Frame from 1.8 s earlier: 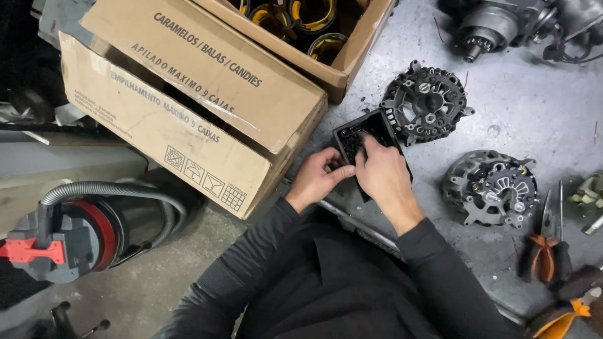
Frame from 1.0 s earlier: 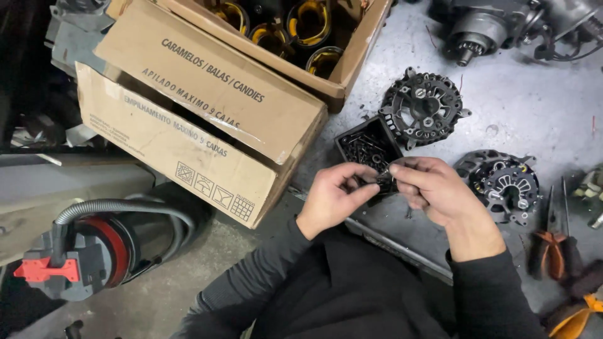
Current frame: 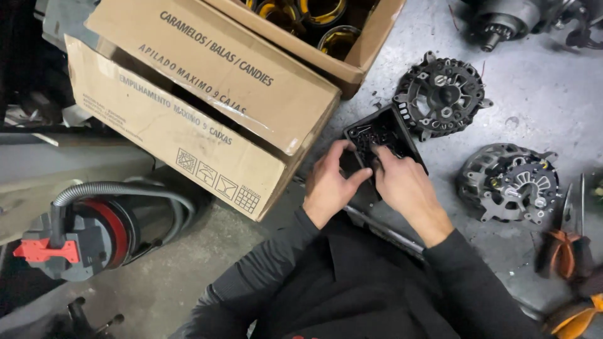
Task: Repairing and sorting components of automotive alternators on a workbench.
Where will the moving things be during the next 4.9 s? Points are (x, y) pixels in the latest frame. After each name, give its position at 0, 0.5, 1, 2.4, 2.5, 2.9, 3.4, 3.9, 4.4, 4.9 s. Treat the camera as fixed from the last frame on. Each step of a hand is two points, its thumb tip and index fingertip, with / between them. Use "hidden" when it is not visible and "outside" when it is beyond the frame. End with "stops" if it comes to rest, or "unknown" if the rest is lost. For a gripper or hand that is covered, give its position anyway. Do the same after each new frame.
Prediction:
left hand: (370, 171)/(352, 145) (369, 172)/(352, 144) (368, 173)/(352, 146) (359, 176)/(355, 160) (362, 177)/(364, 162) (368, 170)/(372, 163) (372, 166)/(374, 136) (370, 165)/(370, 132) (368, 164)/(369, 130) (373, 201)/(372, 128)
right hand: (378, 167)/(377, 147) (379, 160)/(391, 130) (380, 179)/(402, 142) (387, 147)/(392, 146) (380, 157)/(383, 147) (391, 172)/(395, 155) (397, 190)/(405, 158) (388, 186)/(383, 166) (384, 201)/(381, 174) (391, 194)/(399, 157)

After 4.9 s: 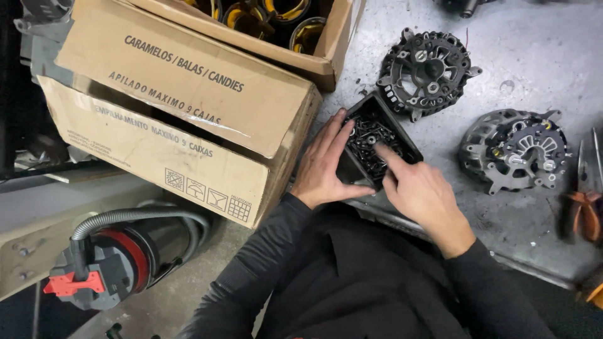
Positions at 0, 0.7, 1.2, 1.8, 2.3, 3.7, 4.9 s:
black plastic bin of screws: (379, 141) (374, 138) (392, 140) (397, 135) (399, 135) (405, 142) (396, 134)
left hand: (370, 188)/(350, 117) (369, 184)/(350, 117) (387, 166)/(386, 89) (397, 149)/(384, 81) (408, 145)/(384, 76) (397, 151)/(405, 77) (376, 131)/(385, 78)
right hand: (390, 177)/(390, 139) (394, 176)/(389, 128) (451, 203)/(447, 182) (451, 205)/(447, 185) (448, 209)/(446, 190) (440, 211)/(437, 190) (419, 172)/(403, 144)

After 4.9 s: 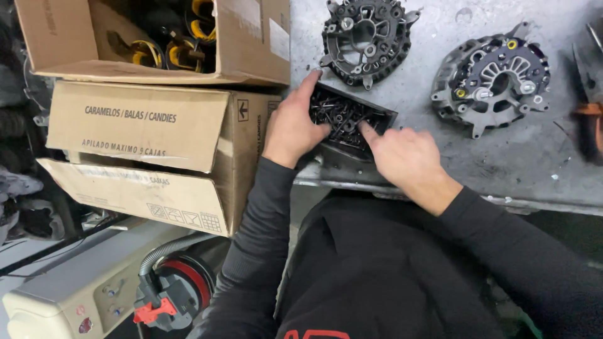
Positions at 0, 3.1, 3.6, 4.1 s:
black plastic bin of screws: (346, 122) hidden hidden (323, 134)

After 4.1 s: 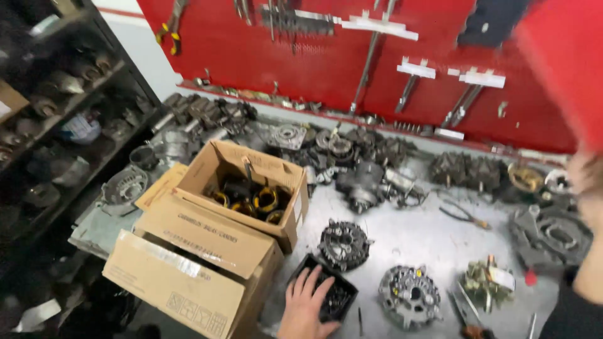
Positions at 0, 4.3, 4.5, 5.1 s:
black plastic bin of screws: (323, 288) (323, 288) (323, 288) (347, 270)
red plastic bin of bolts: (565, 71) hidden hidden (383, 338)
left hand: (335, 328)/(331, 279) (360, 327)/(359, 306) outside/(344, 301) (337, 295)/(340, 273)
right hand: outside/(599, 143) outside unknown

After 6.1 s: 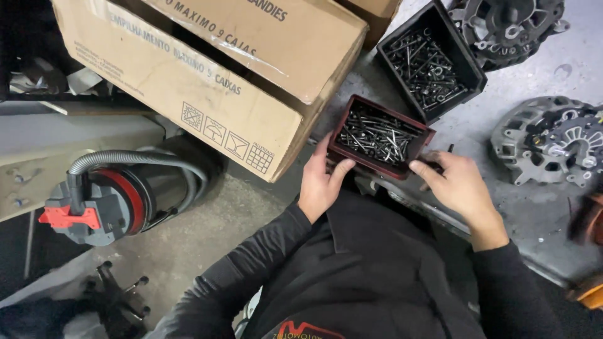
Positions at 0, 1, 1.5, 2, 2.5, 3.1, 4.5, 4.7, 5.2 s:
black plastic bin of screws: (431, 64) (431, 64) (431, 64) (435, 62) outside stops
red plastic bin of bolts: (380, 137) (381, 116) (378, 120) (386, 115) (439, 60) (464, 40) stops
dark alternator housing: (509, 24) (509, 24) (500, 26) (562, 36) outside outside stops
left hand: (351, 161)/(333, 132) (369, 151)/(335, 108) (367, 152)/(333, 110) (374, 149)/(341, 106) (416, 124)/(381, 69) (431, 137)/(437, 117) (426, 64)/(427, 49) (435, 80)/(440, 52) (417, 71)/(415, 62)
right hand: (416, 167)/(423, 164) (484, 63)/(509, 65) (506, 23)/(537, 36) unknown

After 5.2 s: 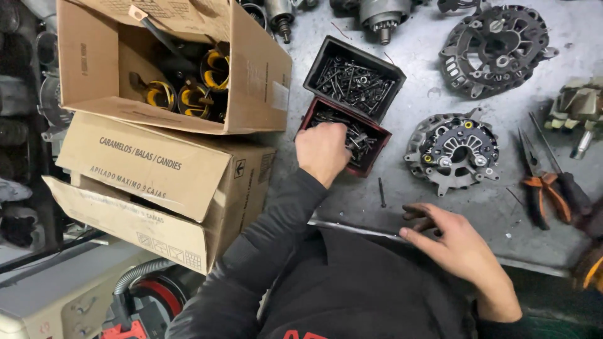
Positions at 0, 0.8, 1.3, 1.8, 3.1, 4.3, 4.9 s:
left hand: (343, 150)/(337, 145) (335, 133)/(328, 131) (334, 130)/(329, 125) (352, 145)/(337, 147) (308, 143)/(304, 126) (315, 152)/(288, 122) (316, 152)/(289, 121)
right hand: (406, 233)/(409, 208) (403, 233)/(407, 207) (402, 230)/(407, 207) (365, 195)/(374, 165) (353, 153)/(339, 131) (326, 141)/(311, 124) (325, 130)/(328, 127)

